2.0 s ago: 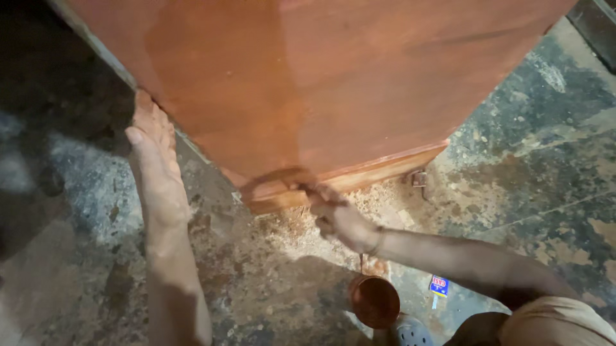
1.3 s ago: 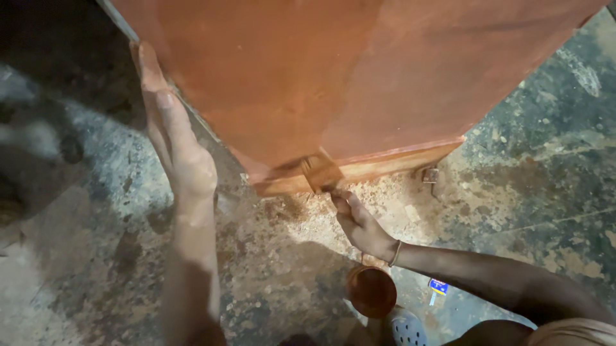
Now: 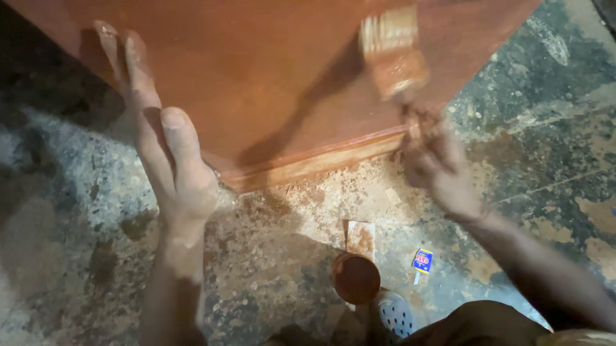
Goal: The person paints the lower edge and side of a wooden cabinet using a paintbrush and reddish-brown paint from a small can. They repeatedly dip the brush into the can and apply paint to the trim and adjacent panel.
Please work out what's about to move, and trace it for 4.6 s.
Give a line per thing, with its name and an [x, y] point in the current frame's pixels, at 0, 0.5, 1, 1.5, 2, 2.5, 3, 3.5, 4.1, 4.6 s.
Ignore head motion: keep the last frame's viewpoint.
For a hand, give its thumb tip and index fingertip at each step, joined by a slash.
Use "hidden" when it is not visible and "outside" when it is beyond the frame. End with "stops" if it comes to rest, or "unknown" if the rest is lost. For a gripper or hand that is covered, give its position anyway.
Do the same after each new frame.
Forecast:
wide paintbrush: [398, 72] [445, 55] [407, 146] [444, 116] [584, 41] [462, 110] [394, 155] [317, 167] [435, 136] [421, 127]
left hand: [168, 113]/[133, 58] [187, 111]/[153, 59] [211, 109]/[183, 47] [225, 110]/[198, 49] [224, 109]/[198, 47] [217, 108]/[187, 55] [174, 121]/[136, 71] [145, 116]/[135, 91] [129, 115]/[121, 79] [115, 110]/[131, 94]
right hand: [417, 159]/[415, 120] [468, 147]/[469, 105] [422, 184]/[411, 160] [453, 159]/[450, 140] [578, 122]/[596, 84] [485, 163]/[474, 134] [403, 188]/[406, 162] [326, 198]/[320, 199] [430, 166]/[424, 165] [417, 180]/[425, 147]

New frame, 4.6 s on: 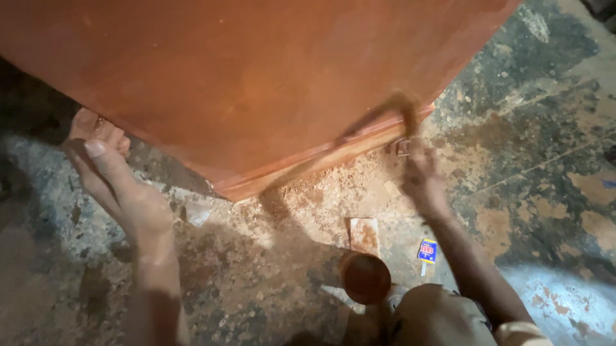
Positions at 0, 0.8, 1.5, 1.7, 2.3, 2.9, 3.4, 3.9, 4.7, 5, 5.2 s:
wide paintbrush: [411, 123] [483, 106] [495, 92] [351, 120] [517, 44] [237, 76] [240, 202] [217, 184] [234, 206] [222, 210] [238, 197]
left hand: [87, 143]/[105, 122] [119, 143]/[74, 120] [121, 147]/[82, 120] [115, 139]/[84, 117] [106, 144]/[90, 121] [45, 171]/[83, 117] [45, 169]/[84, 112] [17, 181]/[84, 114] [30, 165]/[66, 121] [41, 163]/[65, 120] [40, 162]/[66, 117]
right hand: [412, 176]/[417, 143] [477, 132]/[468, 137] [482, 121]/[480, 120] [371, 177]/[368, 144] [513, 74]/[503, 79] [288, 179]/[280, 115] [269, 236]/[244, 206] [252, 222]/[231, 200] [262, 241]/[249, 212] [261, 245]/[248, 219] [265, 235]/[255, 205]

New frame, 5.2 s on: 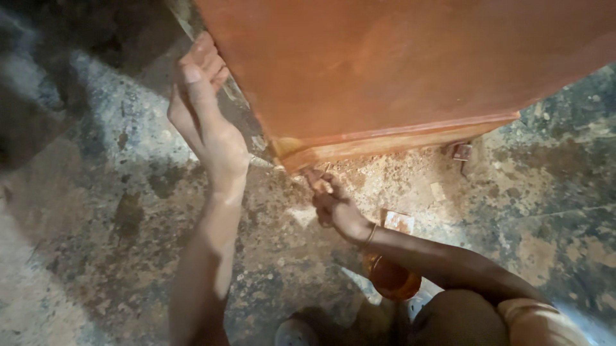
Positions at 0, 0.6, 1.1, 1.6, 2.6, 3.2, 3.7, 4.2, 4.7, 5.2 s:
wide paintbrush: [301, 162] [499, 151] [370, 164] [503, 150] [398, 170] [444, 156] [492, 165] [419, 169] [416, 162] [482, 152]
left hand: [187, 75]/[207, 39] [193, 79]/[204, 51] [218, 71]/[203, 46] [227, 74]/[208, 49] [231, 77]/[190, 49] [209, 81]/[155, 75] [227, 83]/[176, 61] [227, 85]/[179, 66] [232, 84]/[194, 56] [201, 92]/[150, 84]
right hand: [320, 205]/[315, 174] [487, 170]/[492, 160] [391, 203]/[387, 183] [478, 176]/[488, 167] [405, 199]/[410, 180] [434, 185]/[439, 183] [475, 186]/[488, 178] [426, 198]/[427, 183] [417, 203]/[421, 183] [468, 185]/[479, 174]

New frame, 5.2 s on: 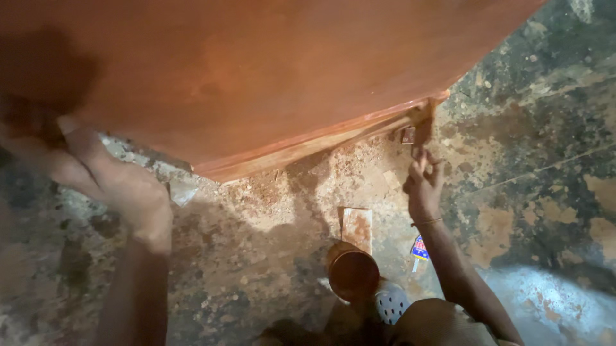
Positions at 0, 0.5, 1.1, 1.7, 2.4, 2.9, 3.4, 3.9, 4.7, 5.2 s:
wide paintbrush: [423, 130] [330, 159] [345, 153] [399, 136] [395, 138] [413, 137] [329, 166] [425, 125] [353, 153] [378, 145]
left hand: [69, 129]/[1, 131] [76, 122]/[11, 103] [81, 126]/[5, 118] [83, 122]/[7, 112] [85, 122]/[12, 118] [82, 116]/[12, 104] [78, 123]/[2, 110] [83, 119]/[27, 98] [76, 110]/outside [62, 113]/outside
right hand: [414, 166]/[424, 152] [345, 189]/[344, 187] [355, 192]/[353, 191] [395, 170]/[392, 163] [391, 179]/[397, 163] [407, 177]/[414, 162] [358, 191]/[354, 174] [428, 157]/[419, 164] [355, 187]/[363, 169] [376, 182]/[383, 168]

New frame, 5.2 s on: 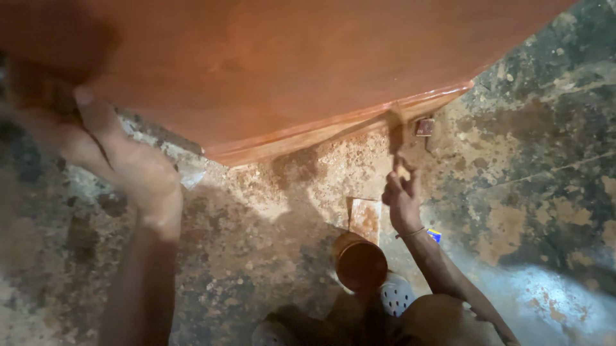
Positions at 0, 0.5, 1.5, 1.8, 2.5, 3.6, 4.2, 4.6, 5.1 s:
wide paintbrush: [396, 137] [290, 172] [334, 139] [351, 132] [383, 138] [319, 165] [402, 133] [368, 142] [366, 131]
left hand: [91, 88]/[28, 58] [90, 91]/[32, 57] [154, 100]/[117, 67] [227, 147]/[215, 131] [212, 147]/[207, 134] [212, 140]/[204, 136] [210, 139]/[206, 138] [211, 140]/[205, 141] [210, 140]/[206, 145]
right hand: [392, 175]/[399, 161] [318, 200]/[313, 186] [340, 182]/[343, 160] [343, 178]/[354, 156] [369, 180]/[381, 159] [338, 204]/[335, 190] [387, 178]/[394, 162] [376, 180]/[378, 161] [364, 193]/[364, 183]

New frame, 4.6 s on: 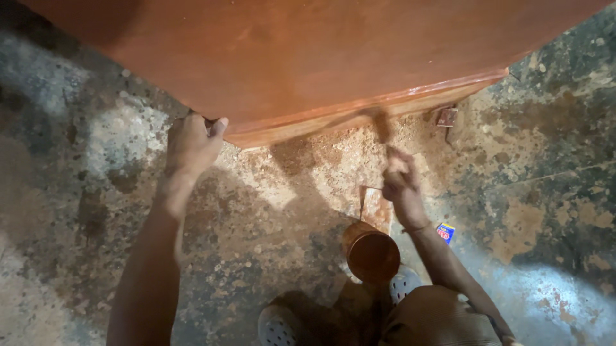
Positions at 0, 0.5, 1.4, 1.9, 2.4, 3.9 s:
wide paintbrush: [384, 133] [384, 121] [368, 134] [497, 98] [269, 167] [436, 135]
left hand: [224, 121]/[219, 122] [223, 122]/[219, 126] [228, 122]/[222, 122] [227, 121]/[223, 123] [230, 121]/[227, 131] [234, 103]/[227, 113]
right hand: [390, 173]/[393, 153] [377, 185]/[378, 175] [397, 166]/[395, 161] [493, 126]/[489, 121] [308, 187]/[294, 176] [435, 185]/[443, 161]

